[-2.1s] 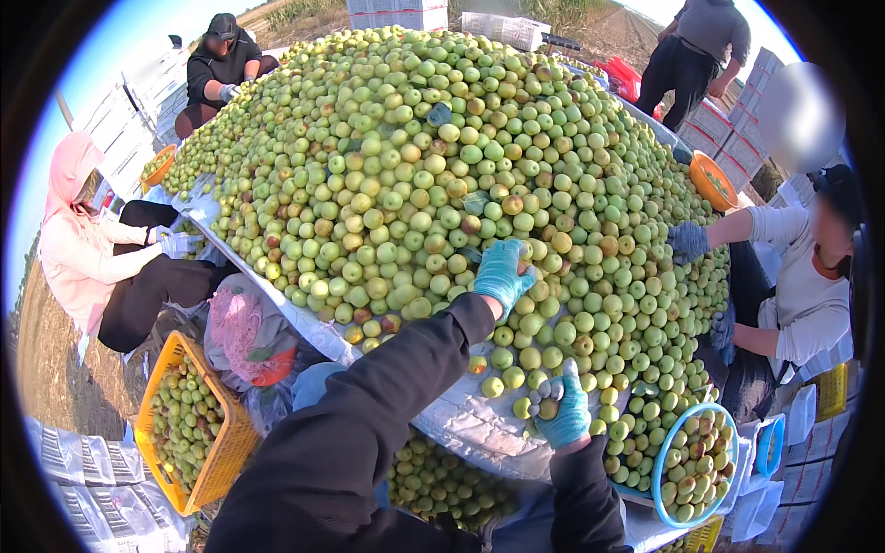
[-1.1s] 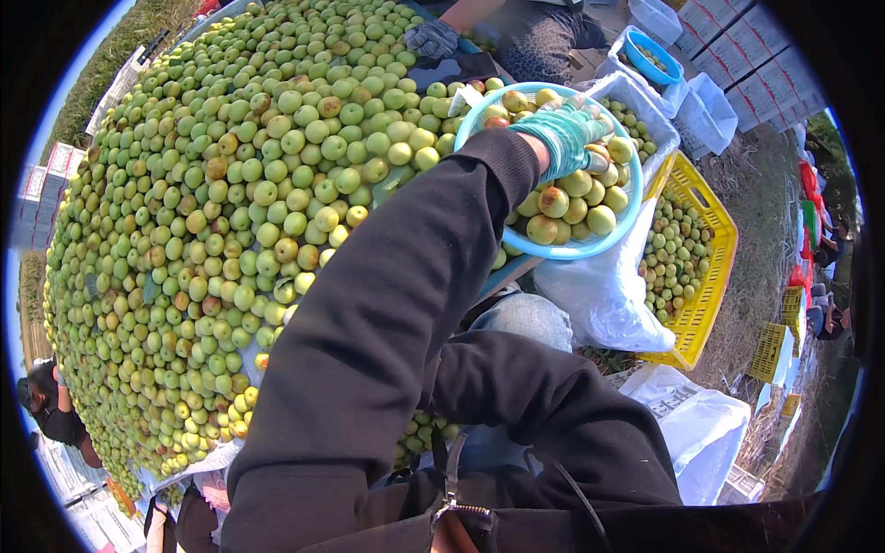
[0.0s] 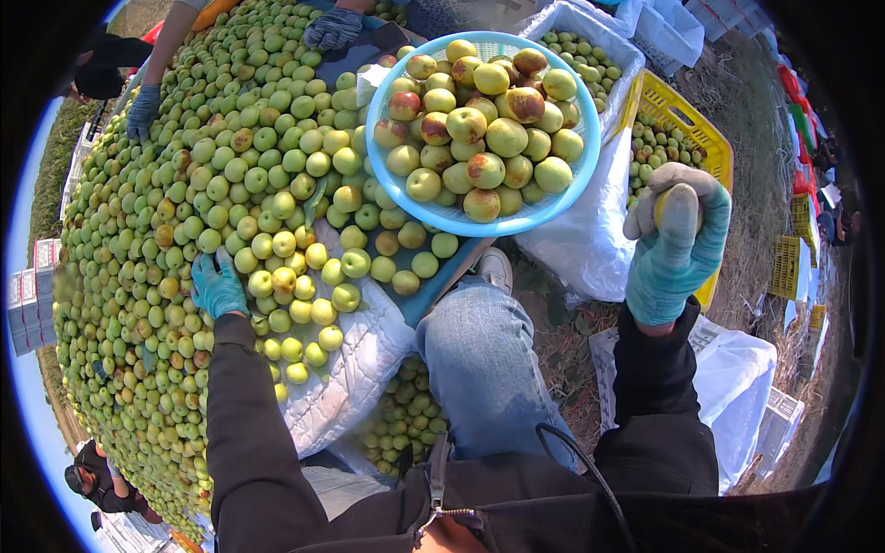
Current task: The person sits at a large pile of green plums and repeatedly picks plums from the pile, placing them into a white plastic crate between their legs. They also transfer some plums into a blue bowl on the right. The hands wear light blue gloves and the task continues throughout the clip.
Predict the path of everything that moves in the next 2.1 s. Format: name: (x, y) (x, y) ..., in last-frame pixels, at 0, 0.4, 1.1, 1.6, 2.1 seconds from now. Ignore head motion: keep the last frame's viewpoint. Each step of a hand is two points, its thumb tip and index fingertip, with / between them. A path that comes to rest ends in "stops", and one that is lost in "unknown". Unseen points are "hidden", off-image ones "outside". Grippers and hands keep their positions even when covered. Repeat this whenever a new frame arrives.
left hand: (223, 250)/(207, 251) (219, 251)/(206, 255) (231, 224)/(208, 213) (230, 189)/(250, 149) (166, 228)/(159, 212)
right hand: (670, 187)/(666, 184) (537, 152)/(509, 122) (675, 180)/(687, 161) (345, 221)/(319, 198) (269, 183)/(248, 181)

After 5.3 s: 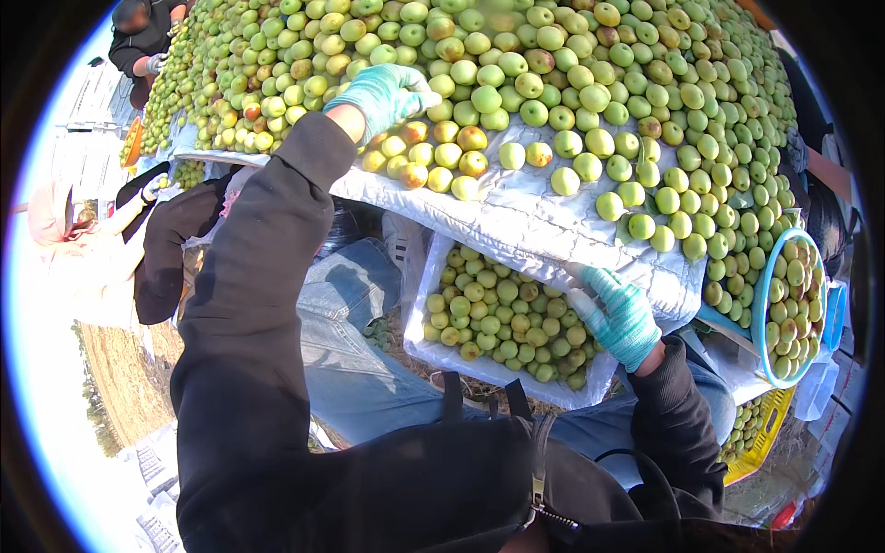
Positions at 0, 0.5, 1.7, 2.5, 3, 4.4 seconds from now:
handful of red-blushed plums: hidden (456, 157) (590, 277) (600, 229) (621, 242) (582, 299)
left hand: (443, 80)/(432, 82) (478, 193)/(479, 148) (323, 43)/(311, 48) (484, 68)/(472, 40) (500, 31)/(503, 13) (249, 271)/(232, 256)
right hand: (570, 299)/(573, 271) (563, 267)/(541, 257) (590, 245)/(580, 233) (643, 196)/(592, 173) (658, 206)/(608, 187) (617, 263)/(561, 253)

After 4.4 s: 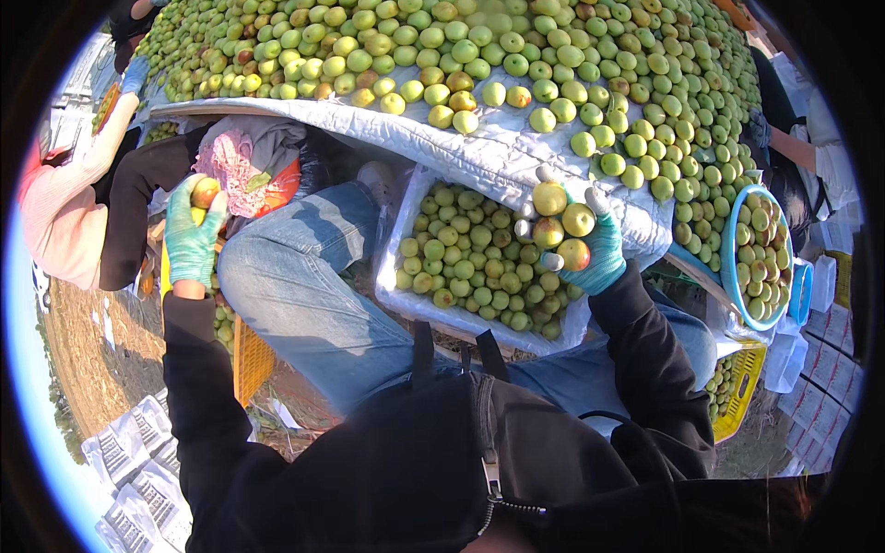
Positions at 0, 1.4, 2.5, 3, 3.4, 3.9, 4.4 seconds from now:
handful of red-blushed plums: (561, 225) (495, 247) hidden hidden hidden hidden hidden
left hand: (224, 204)/(208, 187) (460, 266)/(467, 251) (560, 110)/(573, 106) (568, 75)/(565, 44) (566, 29)/(571, 17) (538, 19)/(544, 4) (553, 75)/(558, 50)
right hand: (593, 190)/(539, 184) (488, 255)/(496, 229) (552, 242)/(549, 216) (564, 234)/(562, 207) (576, 220)/(574, 199) (581, 220)/(582, 202) (610, 179)/(602, 164)

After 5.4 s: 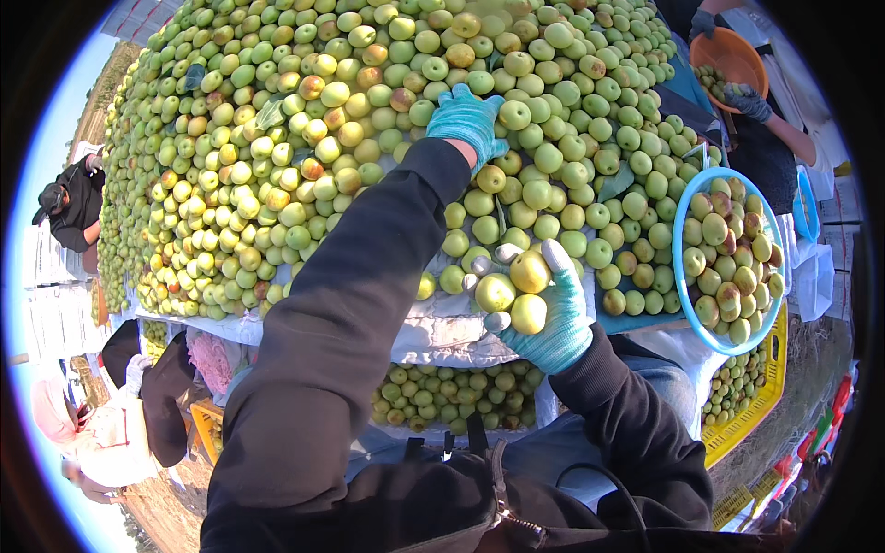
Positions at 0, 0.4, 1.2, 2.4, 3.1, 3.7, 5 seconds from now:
three yellow-green plums: (519, 290) (531, 299) (536, 378) hidden hidden hidden hidden
handful of green plums: hidden hidden hidden hidden (453, 289) (462, 246) (458, 312)
left hand: (501, 147)/(492, 106) (469, 166)/(452, 150) (442, 411)/(444, 396) (338, 210)/(310, 189) (337, 178)/(305, 161) (385, 138)/(369, 105) (355, 208)/(344, 161)
right hand: (553, 239)/(506, 251) (568, 249)/(504, 265) (530, 392)/(530, 367) (438, 399)/(429, 368) (455, 265)/(440, 241) (496, 201)/(444, 194) (460, 290)/(431, 257)

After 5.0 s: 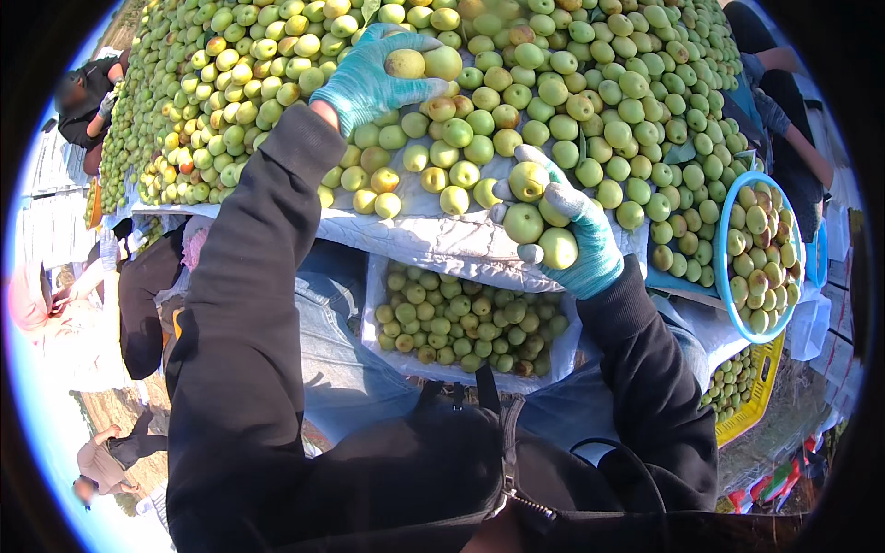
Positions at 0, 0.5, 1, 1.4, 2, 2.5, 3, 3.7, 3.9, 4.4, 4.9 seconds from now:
handful of green plums: (539, 216) (481, 291) hidden hidden hidden hidden hidden hidden hidden hidden hidden
pair of yellow-green plums: (423, 64) (396, 268) hidden hidden hidden hidden hidden hidden hidden hidden hidden
pale yellow plum: hidden hidden (430, 355) (192, 361) hidden hidden hidden hidden hidden hidden hidden
handful of yellow-green plums: hidden hidden hidden hidden hidden hidden hidden (497, 265) (498, 257) (504, 239) (498, 223)
left hand: (436, 96)/(435, 50) (411, 283)/(399, 261) (413, 341)/(420, 321) (178, 359)/(181, 349) (203, 358)/(204, 345) (340, 137)/(335, 119) (369, 106)/(348, 102) (420, 140)/(412, 122) (400, 122)/(387, 92) (183, 331)/(187, 329) (303, 159)/(299, 135)
right hand: (558, 187)/(516, 158) (478, 275)/(474, 268) (428, 369)/(434, 335) (463, 287)/(465, 272) (405, 316)/(415, 288) (440, 349)/(433, 316) (473, 318)/(465, 289) (505, 224)/(472, 229) (497, 235)/(472, 221) (501, 214)/(477, 198) (503, 192)/(482, 187)

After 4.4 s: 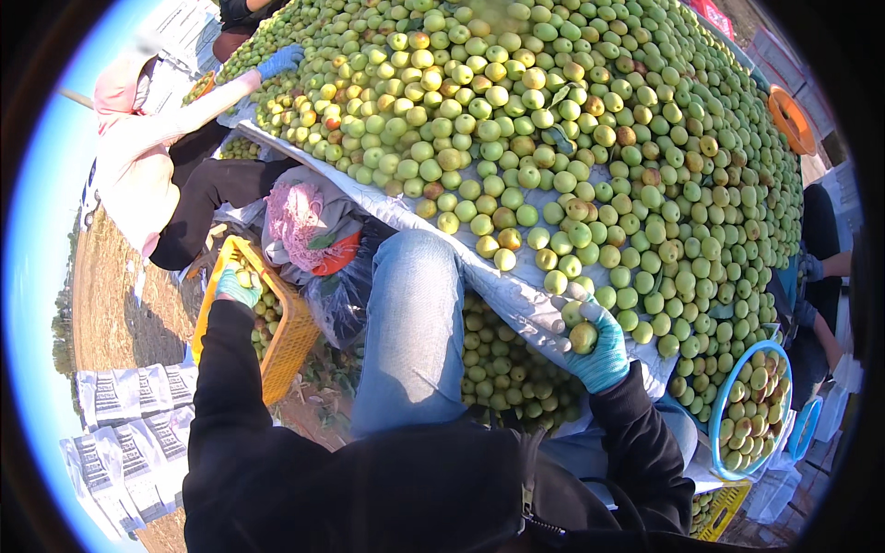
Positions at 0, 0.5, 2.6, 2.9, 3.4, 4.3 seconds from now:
handful of yellow-green plums: (579, 326) (581, 313) (629, 286) (613, 291) (620, 281) (523, 382)
left hand: (237, 258)/(240, 259) (441, 182)/(449, 161) (548, 76)/(523, 42) (546, 88)/(527, 65) (510, 58)/(487, 46) (407, 241)/(424, 251)
right hand: (588, 307)/(572, 287) (596, 292)/(579, 281) (675, 269)/(633, 236) (660, 270)/(616, 245) (671, 265)/(622, 233) (566, 357)/(524, 342)

